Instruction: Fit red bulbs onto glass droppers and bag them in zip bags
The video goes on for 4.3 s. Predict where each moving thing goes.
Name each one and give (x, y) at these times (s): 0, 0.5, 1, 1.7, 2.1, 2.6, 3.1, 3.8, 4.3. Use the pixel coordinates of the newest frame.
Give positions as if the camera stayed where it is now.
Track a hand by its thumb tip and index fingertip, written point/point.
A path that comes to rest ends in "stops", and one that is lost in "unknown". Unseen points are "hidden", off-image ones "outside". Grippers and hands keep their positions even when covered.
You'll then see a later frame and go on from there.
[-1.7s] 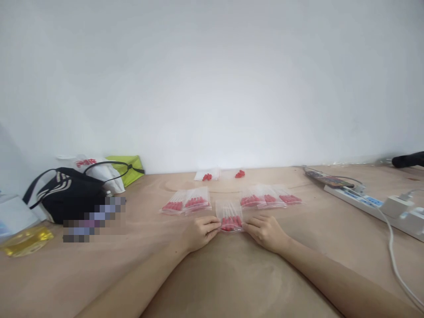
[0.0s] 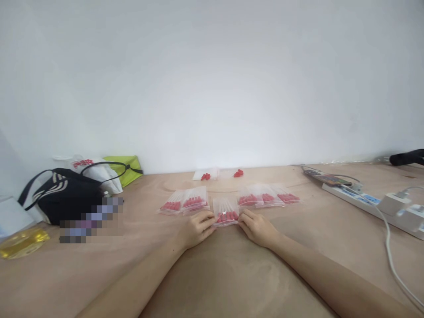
zip bag of red-bulb droppers: (226, 212) (226, 212) (226, 211) (225, 212) (225, 211) (224, 201) stops
zip bag of red-bulb droppers: (195, 198) (195, 198) (195, 198) (195, 198) (195, 198) (195, 198) (199, 202) (230, 222) (229, 222)
left hand: (214, 226)/(219, 224) (220, 224)/(223, 226) (226, 225)/(230, 226) (218, 222)/(221, 223) (213, 219)/(210, 224) (189, 208)/(192, 205) (194, 211)/(199, 210) (215, 237)/(220, 236) (217, 237)/(217, 240)
right hand: (240, 221)/(240, 226) (237, 224)/(240, 229) (234, 225)/(233, 227) (237, 223)/(235, 227) (239, 220)/(240, 226) (235, 206)/(236, 211) (244, 222)/(238, 220) (247, 235)/(245, 237) (245, 232)/(249, 237)

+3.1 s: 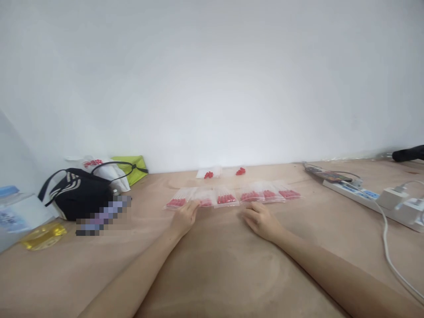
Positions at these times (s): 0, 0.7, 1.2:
zip bag of red-bulb droppers: (203, 198) (233, 217) (232, 216)
left hand: (199, 207)/(203, 205) (219, 230)/(224, 229) (221, 230)/(220, 233)
right hand: (246, 217)/(241, 215) (249, 228)/(247, 231) (247, 225)/(251, 231)

